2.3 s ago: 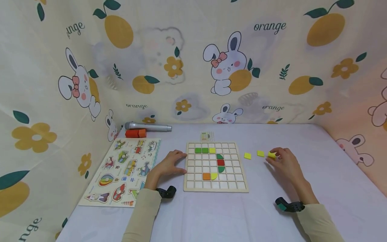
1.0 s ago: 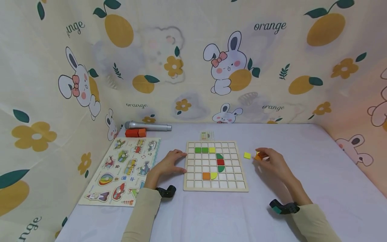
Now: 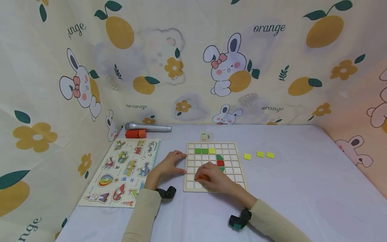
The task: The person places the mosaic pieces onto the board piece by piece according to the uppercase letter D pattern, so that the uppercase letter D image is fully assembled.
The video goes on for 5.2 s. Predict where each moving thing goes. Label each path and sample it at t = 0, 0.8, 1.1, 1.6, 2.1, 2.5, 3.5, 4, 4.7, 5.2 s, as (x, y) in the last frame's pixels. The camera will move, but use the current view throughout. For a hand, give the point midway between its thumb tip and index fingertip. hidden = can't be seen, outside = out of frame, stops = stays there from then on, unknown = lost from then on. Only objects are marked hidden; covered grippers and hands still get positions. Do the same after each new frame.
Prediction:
yellow square tile: (247, 157) (247, 157) (247, 157) (247, 157) (247, 157) (247, 157) (204, 166) (199, 169) stops
right hand: (200, 180) (201, 179) (202, 178) (221, 163) (231, 160) (247, 153) (207, 167) (201, 171) (208, 162) (248, 150)

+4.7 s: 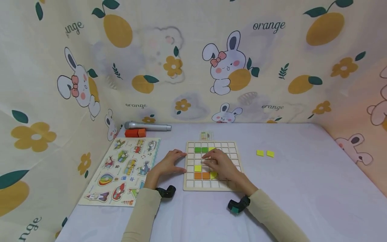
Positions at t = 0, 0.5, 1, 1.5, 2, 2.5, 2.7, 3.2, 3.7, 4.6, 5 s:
yellow square tile: (260, 153) (260, 152) (259, 152) (249, 149) (212, 157) (198, 163) stops
right hand: (208, 161) (248, 148) (262, 152) (252, 149) (215, 157) (202, 163) (201, 163) (203, 161) (233, 152) (273, 153) (270, 153)

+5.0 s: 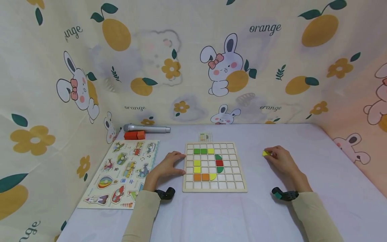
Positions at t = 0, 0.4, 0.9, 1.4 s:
yellow square tile: (265, 153) (240, 150) (207, 156) hidden
right hand: (268, 153) (244, 151) (210, 156) unknown

